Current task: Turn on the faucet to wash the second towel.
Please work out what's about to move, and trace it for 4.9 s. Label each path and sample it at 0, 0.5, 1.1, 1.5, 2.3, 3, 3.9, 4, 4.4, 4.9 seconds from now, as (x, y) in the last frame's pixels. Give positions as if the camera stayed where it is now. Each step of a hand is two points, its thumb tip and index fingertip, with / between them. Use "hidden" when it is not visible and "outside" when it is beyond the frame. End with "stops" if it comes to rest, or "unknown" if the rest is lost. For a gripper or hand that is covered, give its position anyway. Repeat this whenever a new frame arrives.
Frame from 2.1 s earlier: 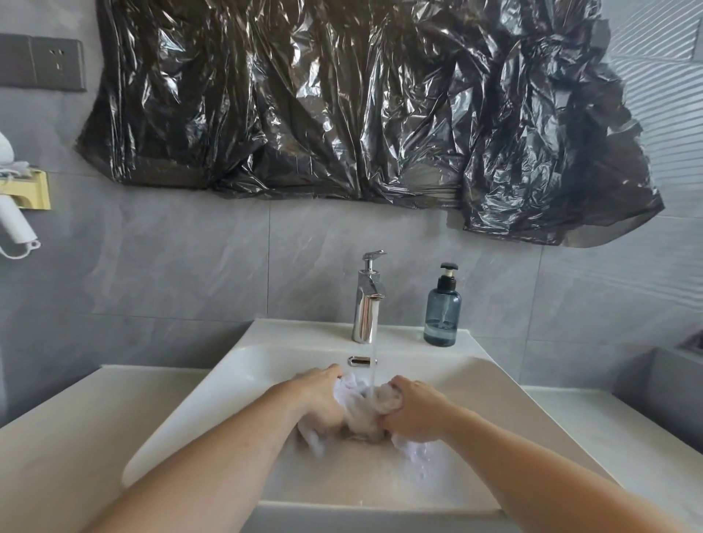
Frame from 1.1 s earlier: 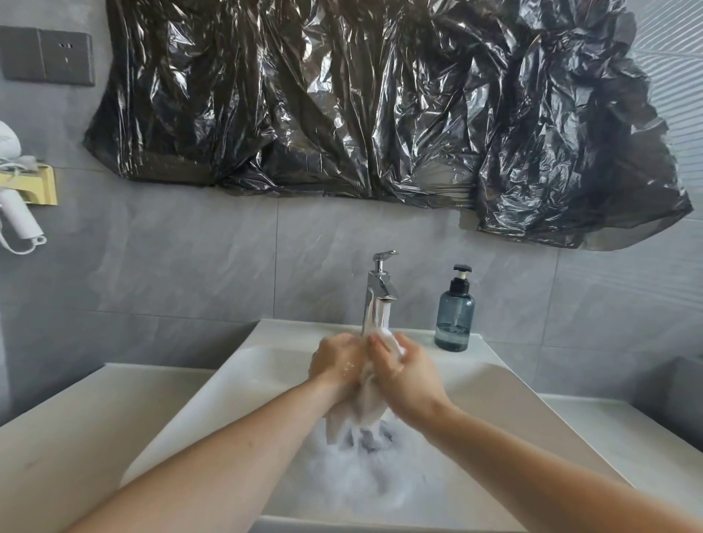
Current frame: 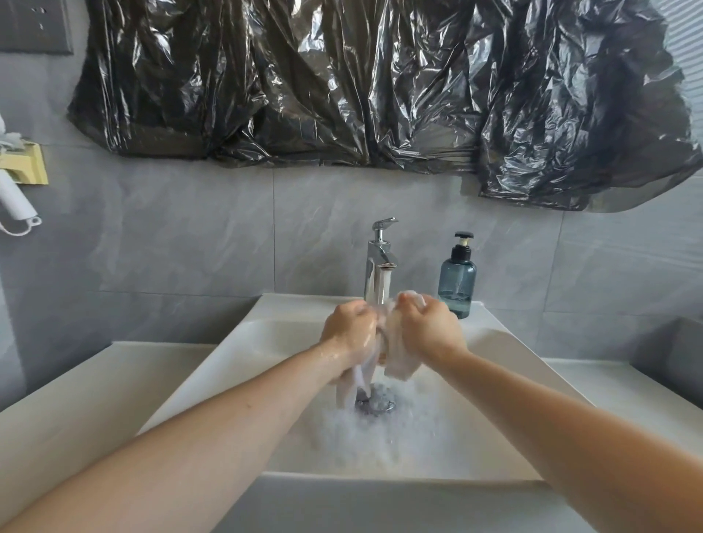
white towel with orange print: (382, 346) (385, 380) (389, 346) (383, 351) (378, 351) (389, 356) (378, 397) (375, 398) (380, 359) (379, 356)
left hand: (372, 317)/(374, 331) (351, 361)/(351, 341) (380, 318)/(379, 337) (382, 301)/(387, 320) (379, 296)/(386, 315) (371, 308)/(366, 332) (379, 376)/(357, 357) (366, 375)/(358, 358) (356, 303)/(356, 328) (359, 304)/(365, 323)
right hand: (405, 292)/(398, 313) (419, 348)/(418, 347) (410, 315)/(412, 335) (399, 298)/(403, 305) (393, 303)/(392, 312) (420, 322)/(427, 351) (392, 386)/(406, 355) (391, 389)/(404, 385) (405, 320)/(408, 336) (395, 308)/(397, 324)

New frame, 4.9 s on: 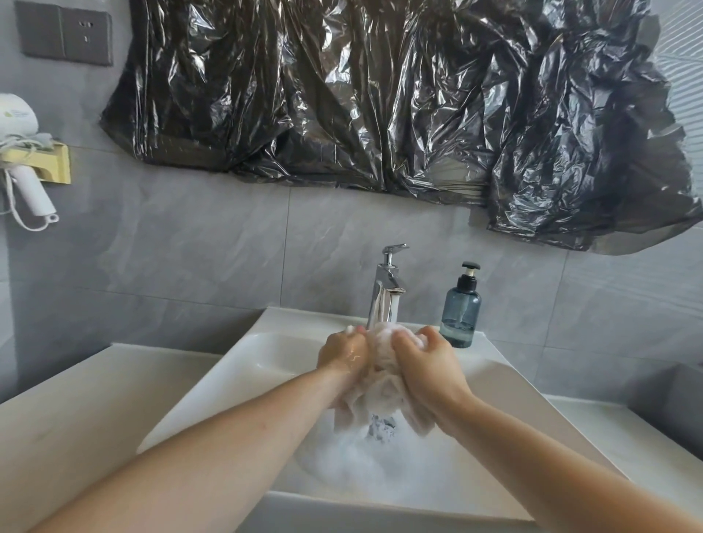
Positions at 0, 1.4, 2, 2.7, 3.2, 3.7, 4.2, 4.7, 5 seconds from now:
white towel with orange print: (381, 379) (392, 389) (370, 376) (377, 405) (389, 386) (365, 387) (377, 384) (382, 413) (377, 418)
left hand: (365, 326)/(368, 345) (389, 315)/(405, 357) (382, 321)/(384, 329) (362, 364)/(353, 375) (369, 398)/(364, 380) (378, 325)/(378, 346) (376, 327)/(376, 348) (378, 353)/(361, 375) (376, 369)/(356, 357)
right hand: (402, 333)/(402, 348) (399, 330)/(406, 337) (378, 325)/(380, 328) (390, 392)/(406, 374) (404, 350)/(401, 360) (382, 320)/(396, 336) (393, 340)/(391, 340) (398, 368)/(409, 373) (372, 419)/(393, 370)

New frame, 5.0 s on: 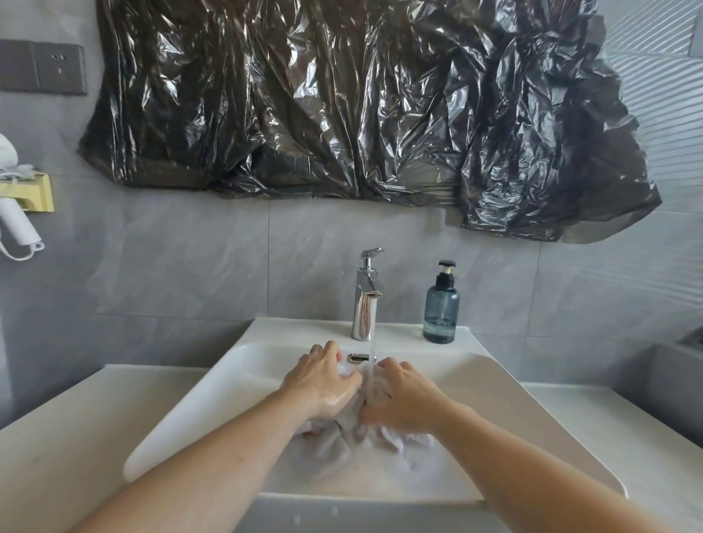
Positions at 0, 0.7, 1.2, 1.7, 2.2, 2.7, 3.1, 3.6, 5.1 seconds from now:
white towel with orange print: (362, 418) (364, 392) (373, 375) (355, 379) (365, 373) (359, 375) (361, 399) (358, 386) (360, 399)
left hand: (359, 370)/(341, 360) (349, 382)/(346, 361) (373, 323)/(386, 350) (366, 321)/(369, 332) (377, 322)/(392, 332) (365, 333)/(363, 345) (348, 439)/(333, 392) (358, 322)/(370, 343) (360, 350)/(352, 360)
right hand: (356, 419)/(377, 370) (373, 376)/(393, 372) (385, 334)/(392, 335) (362, 334)/(366, 340) (387, 326)/(390, 328) (384, 344)/(391, 345) (378, 404)/(388, 388) (361, 329)/(378, 335) (394, 379)/(391, 376)

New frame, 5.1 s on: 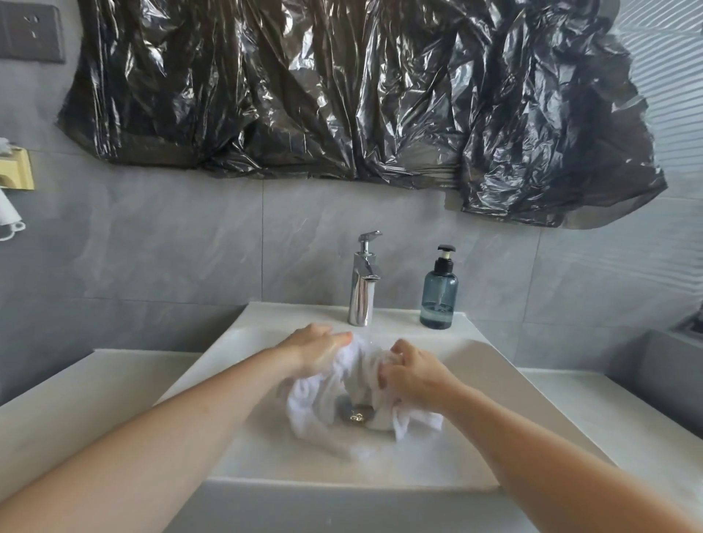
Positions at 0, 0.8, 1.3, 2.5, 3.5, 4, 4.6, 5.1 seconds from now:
white towel with orange print: (357, 385) (363, 357) (360, 354) (367, 351) (370, 392) (372, 395) (373, 402) (363, 395)
left hand: (357, 335)/(349, 346) (337, 324)/(339, 327) (382, 316)/(380, 328) (363, 315)/(367, 330) (345, 371)/(347, 348) (340, 383)/(341, 367) (340, 385)/(351, 369) (346, 405)/(341, 358)
right hand: (391, 364)/(389, 362) (377, 327)/(377, 328) (377, 301)/(383, 311) (383, 300)/(378, 313) (381, 406)/(387, 375) (367, 379)/(385, 362) (364, 386)/(375, 369) (367, 384)/(376, 380)

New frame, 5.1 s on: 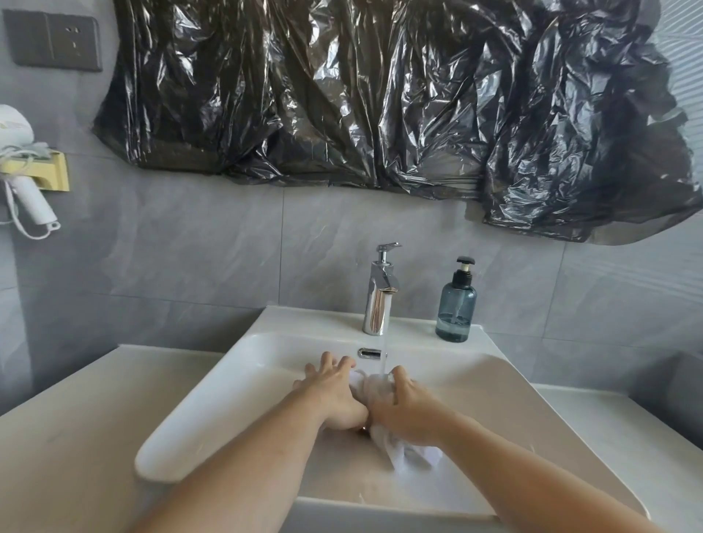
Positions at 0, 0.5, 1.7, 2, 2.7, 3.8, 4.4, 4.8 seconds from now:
white towel with orange print: (376, 407) (382, 408) (360, 379) (358, 394) (371, 407) (381, 370) (383, 372) (380, 401)
left hand: (358, 417)/(355, 367) (350, 397)/(347, 378) (386, 343)/(383, 351) (385, 341)/(382, 352) (346, 443)/(353, 376) (375, 320)/(384, 342) (380, 327)/(383, 352) (372, 360)/(362, 350)
right hand: (380, 397)/(389, 393) (375, 401)/(383, 389) (370, 336)/(371, 338) (365, 345)/(372, 349) (404, 440)/(411, 380) (392, 320)/(397, 319) (399, 311)/(397, 319) (399, 393)/(410, 375)

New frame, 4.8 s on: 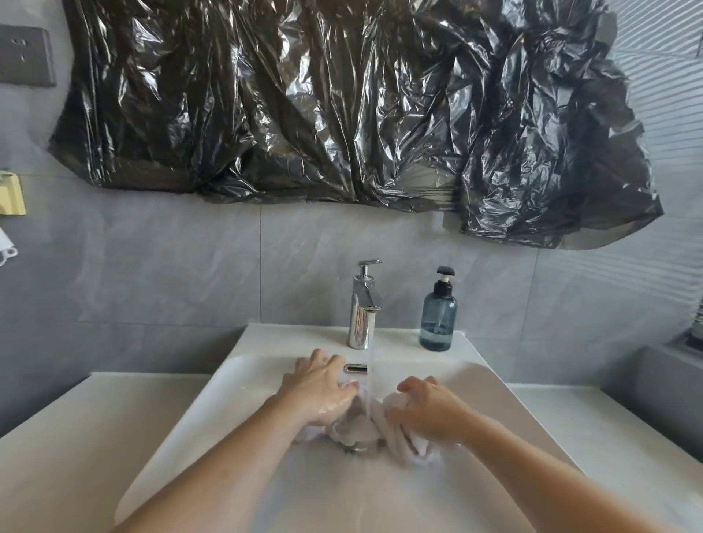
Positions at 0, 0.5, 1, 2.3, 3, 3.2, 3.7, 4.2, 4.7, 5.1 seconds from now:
white towel with orange print: (368, 420) (369, 397) (352, 386) (358, 386) (375, 410) (360, 425) (371, 426) (352, 407) (363, 402) (347, 410)
left hand: (358, 379)/(348, 367) (357, 380)/(352, 393) (364, 342)/(368, 364) (368, 342)/(372, 360) (340, 370)/(331, 378) (323, 401)/(317, 408) (342, 417)/(339, 414) (363, 343)/(370, 362) (363, 340)/(377, 357) (360, 337)/(366, 357)
right hand: (386, 412)/(396, 390) (388, 374)/(395, 378) (361, 350)/(373, 355) (370, 360)/(371, 363) (407, 385)/(401, 395) (389, 415)/(389, 422) (382, 424)/(391, 420) (356, 347)/(363, 360) (381, 338)/(385, 351) (359, 347)/(362, 356)

